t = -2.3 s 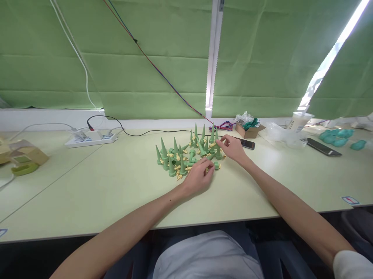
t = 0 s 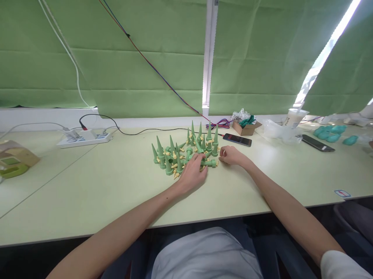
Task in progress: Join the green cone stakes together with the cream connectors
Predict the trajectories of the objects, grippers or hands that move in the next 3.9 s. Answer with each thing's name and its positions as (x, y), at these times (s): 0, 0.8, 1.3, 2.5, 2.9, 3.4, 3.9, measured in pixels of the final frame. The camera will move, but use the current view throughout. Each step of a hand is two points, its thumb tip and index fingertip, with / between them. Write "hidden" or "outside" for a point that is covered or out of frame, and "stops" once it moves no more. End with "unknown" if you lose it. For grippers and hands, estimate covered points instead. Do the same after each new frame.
left hand: (206, 166)/(207, 159) (206, 168)/(210, 158) (206, 167)/(208, 158) (204, 169)/(209, 166) (206, 168)/(209, 168) (198, 169)/(203, 171) (197, 166)/(207, 166)
right hand: (222, 159)/(222, 158) (219, 160)/(219, 162) (219, 165)/(217, 164) (216, 165)/(218, 165) stops

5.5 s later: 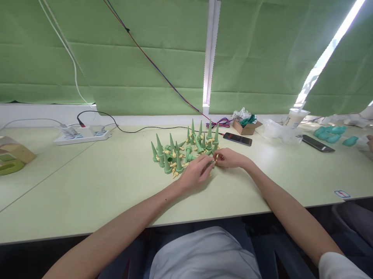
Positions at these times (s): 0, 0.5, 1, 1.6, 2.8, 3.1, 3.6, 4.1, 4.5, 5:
green cone stake with cream connector: (209, 163) (211, 158) (210, 160) (219, 146) (219, 152) stops
green cone stake with cream connector: (209, 165) (209, 165) (209, 165) (209, 165) (209, 165) (209, 165) (208, 159) (207, 155) (207, 157) (210, 146)
left hand: (212, 164)/(214, 167) (210, 163)/(215, 162) (209, 162)/(215, 161) (205, 167)/(209, 164) (206, 165)/(209, 163) (206, 166)/(208, 164) (204, 162)/(207, 160) (202, 160)/(205, 153) (201, 160)/(205, 153) (209, 162)/(212, 161)
right hand: (218, 163)/(216, 163) (214, 164)/(208, 160) (211, 161)/(207, 160) (218, 147)/(225, 150) (215, 151)/(221, 154) (215, 148)/(223, 152) (215, 144)/(215, 147) (212, 156)/(207, 156) (210, 162)/(203, 157) (210, 149)/(210, 147)

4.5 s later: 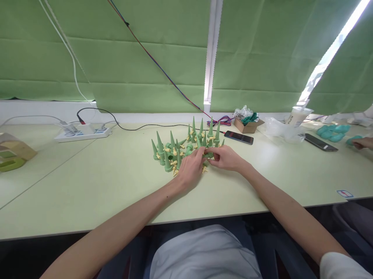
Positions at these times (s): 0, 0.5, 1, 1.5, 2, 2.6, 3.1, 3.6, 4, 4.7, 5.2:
green cone stake with cream connector: (208, 155) (211, 144) (226, 130) (229, 127) (226, 130) (228, 135) (234, 132) (233, 130) (229, 132) (224, 137) (224, 136)
left hand: (202, 158)/(205, 152) (210, 160)/(213, 159) (211, 168)/(214, 171) (212, 168)/(214, 172) (211, 170)/(213, 174) (212, 170)/(214, 174) (213, 171)/(214, 174) (213, 171)/(215, 175) (214, 172)/(215, 176) (212, 171)/(214, 175) (210, 168)/(213, 171)
right hand: (210, 160)/(204, 156) (211, 147)/(210, 145) (225, 133)/(226, 135) (225, 133)/(228, 138) (222, 134)/(226, 140) (229, 127)/(234, 138) (234, 124)/(241, 136) (229, 128)/(233, 137) (223, 133)/(231, 141) (221, 141)/(227, 145) (222, 137)/(225, 139)

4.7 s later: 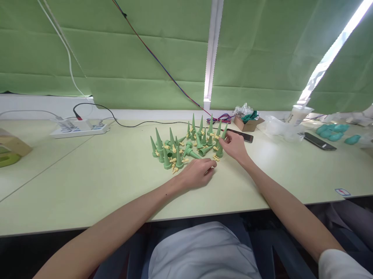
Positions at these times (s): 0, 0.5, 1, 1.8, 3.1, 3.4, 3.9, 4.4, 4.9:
green cone stake with cream connector: (220, 150) (220, 150) (220, 150) (220, 150) (194, 157) (194, 155) (222, 125) (223, 127) (225, 131)
right hand: (220, 139)/(226, 143) (221, 135)/(225, 136) (220, 135)/(223, 137) (221, 134)/(222, 138) (206, 155)/(198, 153) (207, 153)/(200, 153) (220, 134)/(222, 134) (221, 137)/(226, 135) (222, 141)/(226, 136)

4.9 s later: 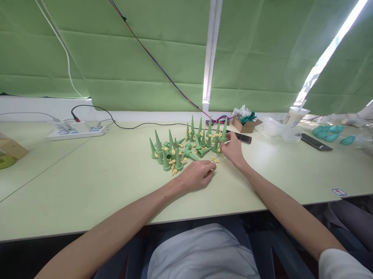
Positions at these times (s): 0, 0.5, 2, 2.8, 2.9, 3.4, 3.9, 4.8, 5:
left hand: (210, 172)/(212, 176) (211, 171)/(211, 176) (211, 172)/(212, 176) (211, 172)/(212, 176) (211, 171)/(212, 175) (210, 166)/(213, 167) (211, 170)/(213, 170) (210, 168)/(211, 172) (210, 167)/(210, 172)
right hand: (221, 142)/(225, 138) (222, 146)/(222, 141) (218, 148)/(219, 143) (214, 145)/(221, 137) (213, 144)/(222, 135) (222, 134)/(224, 135) (211, 142)/(211, 146) (210, 157)/(200, 149) (211, 158)/(201, 149)

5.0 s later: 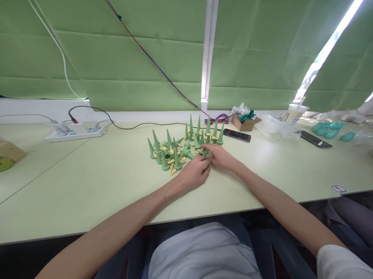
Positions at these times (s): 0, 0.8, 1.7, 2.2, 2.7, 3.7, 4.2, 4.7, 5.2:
left hand: (209, 167)/(210, 171) (208, 163)/(209, 168) (206, 164)/(206, 169) (207, 165)/(207, 171) (213, 168)/(210, 174) (213, 171)/(210, 178) (213, 172)/(209, 179) (214, 175)/(208, 182) (215, 175)/(208, 182)
right hand: (210, 157)/(200, 148) (201, 149)/(197, 148) (203, 155)/(195, 148) (203, 154)/(196, 149) (202, 165)/(193, 153) (199, 158)/(195, 155) stops

